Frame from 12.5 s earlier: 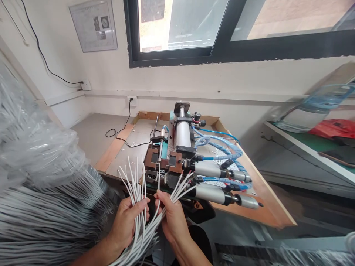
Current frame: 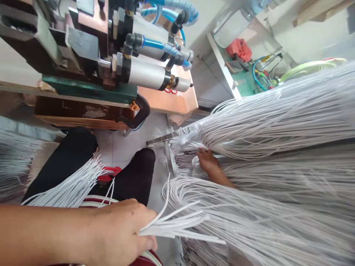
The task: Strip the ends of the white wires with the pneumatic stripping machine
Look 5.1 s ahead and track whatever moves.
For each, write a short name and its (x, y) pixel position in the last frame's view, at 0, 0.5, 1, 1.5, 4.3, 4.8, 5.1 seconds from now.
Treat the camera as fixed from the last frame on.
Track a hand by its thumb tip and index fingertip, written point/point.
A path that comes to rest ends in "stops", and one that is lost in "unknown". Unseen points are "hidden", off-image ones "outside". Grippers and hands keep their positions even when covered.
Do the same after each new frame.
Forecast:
bundle of white wires: (161, 228) (154, 207) (143, 200) (138, 202) hidden hidden outside
bunch of stripped white wires: (196, 162) (205, 161) (214, 159) hidden hidden hidden hidden
left hand: (152, 239)/(153, 252) (160, 223)/(161, 226) (148, 214)/(153, 221) (146, 216)/(150, 214) unknown
right hand: (197, 157)/(197, 153) (208, 145)/(211, 143) unknown

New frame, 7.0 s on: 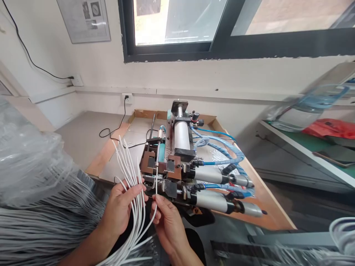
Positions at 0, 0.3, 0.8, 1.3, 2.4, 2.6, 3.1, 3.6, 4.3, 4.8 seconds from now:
bundle of white wires: (138, 207) (139, 204) (140, 207) (137, 218) (137, 221) (136, 218) (138, 216) (138, 231) (137, 234) (131, 237)
left hand: (142, 185)/(142, 180) (144, 184)/(144, 179) (146, 188)/(144, 185) (144, 196)/(144, 192) (142, 195)/(144, 189) (138, 191)/(142, 187) (141, 188)/(144, 185) (149, 220)/(151, 218) (145, 211)/(146, 211) (139, 201)/(141, 200)
right hand: (157, 196)/(153, 197) (158, 193)/(154, 196) (155, 193)/(151, 196) (153, 205)/(148, 212) (149, 207)/(144, 215) (153, 204)/(148, 210) (155, 198)/(153, 207) (151, 201)/(147, 207) (154, 197)/(151, 204) (150, 212)/(146, 215)

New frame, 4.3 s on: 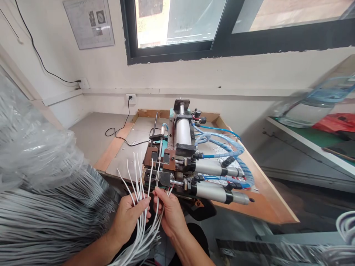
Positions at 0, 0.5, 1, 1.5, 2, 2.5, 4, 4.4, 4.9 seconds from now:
bundle of white wires: (142, 218) (136, 220) (130, 219) (138, 209) (139, 220) (140, 221) (145, 223) (144, 227) (146, 228)
left hand: (149, 198)/(150, 200) (143, 189)/(145, 189) (143, 182)/(145, 185) (141, 181)/(145, 178) (152, 199)/(143, 198) (145, 194)/(150, 195) (156, 211)/(149, 207) (141, 193)/(147, 196) (150, 202)/(153, 217)
right hand: (157, 186)/(154, 193) (154, 200)/(150, 203) (155, 208)/(152, 214) (159, 185)/(156, 188) (155, 185)/(150, 189) (159, 195)/(154, 196) (152, 191)/(150, 192) (158, 188)/(155, 193) (152, 193)/(150, 198)

